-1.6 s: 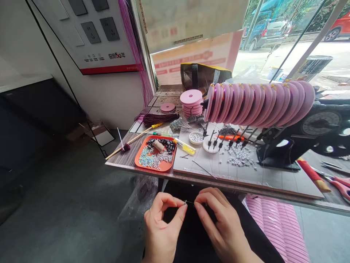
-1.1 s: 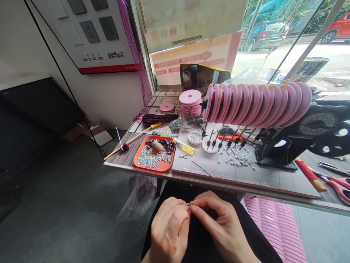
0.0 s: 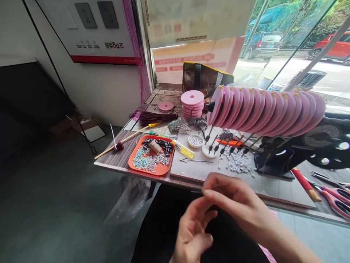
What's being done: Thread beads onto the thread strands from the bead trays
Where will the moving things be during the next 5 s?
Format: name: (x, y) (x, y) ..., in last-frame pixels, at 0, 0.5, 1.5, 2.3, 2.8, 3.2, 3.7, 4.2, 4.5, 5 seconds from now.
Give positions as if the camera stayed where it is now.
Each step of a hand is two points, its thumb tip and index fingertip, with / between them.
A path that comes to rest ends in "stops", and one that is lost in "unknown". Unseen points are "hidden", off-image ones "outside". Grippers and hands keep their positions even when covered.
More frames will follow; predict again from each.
thin thread strand with small beads: (203, 192) (190, 178) (194, 179) (211, 177) (214, 177) (221, 187) (198, 200) (197, 206) (198, 207) (200, 212)
left hand: (204, 230)/(206, 199) (184, 207)/(194, 205) (182, 206)/(190, 204) (185, 193)/(197, 174) (187, 192)/(199, 173) unknown
right hand: (204, 187)/(208, 197) (194, 176)/(196, 183) (202, 177)/(204, 185) (243, 182)/(243, 191) (247, 180)/(247, 189) (231, 190)/(233, 197) (203, 205)/(202, 203) (200, 205)/(205, 220) (198, 210)/(202, 222) (202, 211)/(208, 224)

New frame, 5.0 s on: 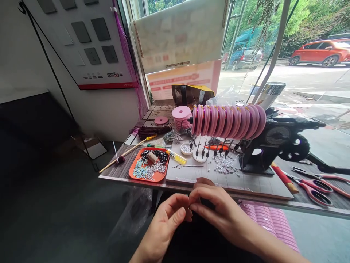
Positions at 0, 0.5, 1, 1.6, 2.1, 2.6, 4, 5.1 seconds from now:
thin thread strand with small beads: (189, 206) (190, 206) (190, 214) (189, 214) (189, 216) (188, 220) (190, 231) (190, 232)
left hand: (186, 208)/(190, 199) (191, 206)/(191, 218) (188, 213)/(192, 222) (188, 215)/(192, 224) (190, 215)/(195, 227) (187, 222)/(190, 231) (191, 236)/(195, 240) (192, 238)/(195, 243)
right hand: (190, 204)/(194, 214) (191, 203)/(195, 209) (193, 215)/(192, 215) (188, 212)/(192, 220) (187, 210)/(192, 220) (192, 212)/(188, 217) (187, 226)/(191, 236) (187, 231)/(191, 238)

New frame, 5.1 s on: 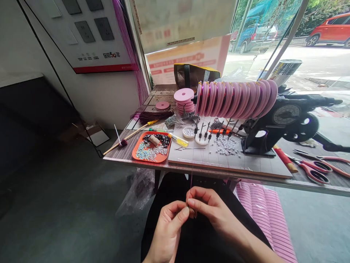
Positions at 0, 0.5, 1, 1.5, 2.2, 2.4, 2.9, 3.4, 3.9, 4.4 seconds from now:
thin thread strand with small beads: (189, 202) (189, 200) (210, 184) (241, 183) (231, 177) (232, 176) (230, 175) (226, 177) (221, 167) (226, 164)
left hand: (190, 207)/(193, 211) (190, 202)/(190, 201) (214, 187)/(214, 187) (243, 184)/(244, 187) (231, 179)/(236, 184) (230, 179)/(240, 179) (232, 176)/(232, 176) (234, 174)/(237, 182) (224, 168)/(228, 174) (226, 166)/(229, 173)
right hand: (186, 201)/(190, 208) (191, 199)/(192, 204) (254, 198)/(252, 205) (233, 210)/(224, 206) (239, 178)/(229, 166) (243, 167)/(226, 166) (237, 176)/(225, 163) (236, 178)/(223, 181) (218, 155)/(215, 162) (219, 149)/(218, 153)

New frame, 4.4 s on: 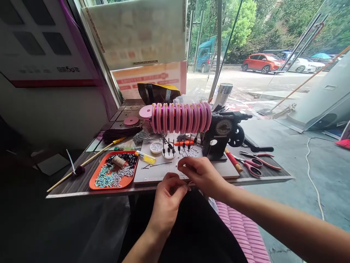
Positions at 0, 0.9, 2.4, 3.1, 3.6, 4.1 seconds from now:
thin thread strand with small beads: (187, 183) (194, 194) (194, 177) (193, 189) (193, 184) (191, 191)
left hand: (187, 185)/(191, 191) (195, 197)/(194, 198) (192, 190)/(200, 190) (195, 192)/(195, 195) (192, 190)/(198, 195) (191, 193)/(189, 191)
right hand: (180, 168)/(179, 173) (201, 210)/(199, 212) (191, 168)/(197, 172) (195, 206)/(192, 211) (193, 174)/(189, 171) (195, 205)/(190, 205)

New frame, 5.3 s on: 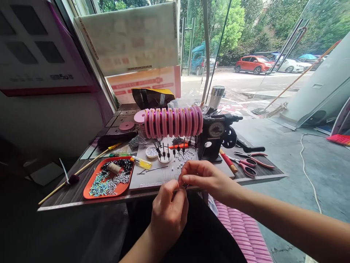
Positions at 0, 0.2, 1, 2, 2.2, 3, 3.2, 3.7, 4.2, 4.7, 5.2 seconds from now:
thin thread strand with small beads: (183, 186) (184, 185) (205, 202) (211, 202) (205, 205) (170, 193) (165, 190) (170, 191) (182, 198) (177, 194) (175, 189)
left hand: (183, 195)/(193, 187) (183, 195)/(193, 188) (203, 203)/(200, 203) (210, 207)/(207, 206) (202, 206)/(202, 206) (175, 193)/(179, 199) (171, 192)/(176, 196) (172, 197)/(180, 198) (182, 199)/(176, 200) (182, 192)/(185, 200) (177, 193)/(183, 195)
right hand: (180, 179)/(186, 181) (181, 176)/(186, 178) (209, 191)/(202, 193) (233, 225)/(219, 223) (227, 231)/(209, 223) (160, 190)/(164, 195) (157, 185)/(161, 187) (157, 183)/(162, 185) (183, 211)/(182, 210) (175, 199)/(178, 202) (173, 187)/(179, 187)

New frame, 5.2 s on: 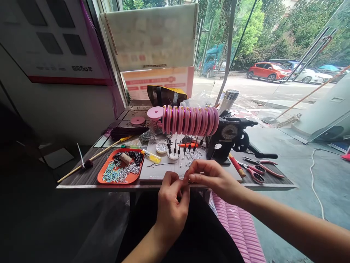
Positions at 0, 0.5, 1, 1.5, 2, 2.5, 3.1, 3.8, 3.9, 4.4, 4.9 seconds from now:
thin thread strand with small beads: (187, 180) (193, 190) (188, 189) (192, 181) (191, 189) (187, 189) (190, 184) (186, 186) (186, 181) (185, 189) (187, 182)
left hand: (187, 185)/(193, 188) (191, 192)/(192, 193) (194, 193)/(191, 196) (191, 192)/(199, 193) (190, 191)/(187, 189) (192, 192)/(191, 194) (189, 189)/(193, 191) (189, 188)/(197, 188) (189, 187)/(195, 186) (193, 192)/(189, 196) (184, 189)/(192, 187)
right hand: (188, 177)/(191, 179) (194, 191)/(189, 189) (189, 200)/(190, 208) (190, 175)/(189, 173) (189, 205)/(190, 206) (188, 205)/(189, 212) (190, 182)/(188, 179) (184, 186)/(185, 191) (181, 181)/(185, 185) (187, 202)/(189, 207) (179, 175)/(184, 176)

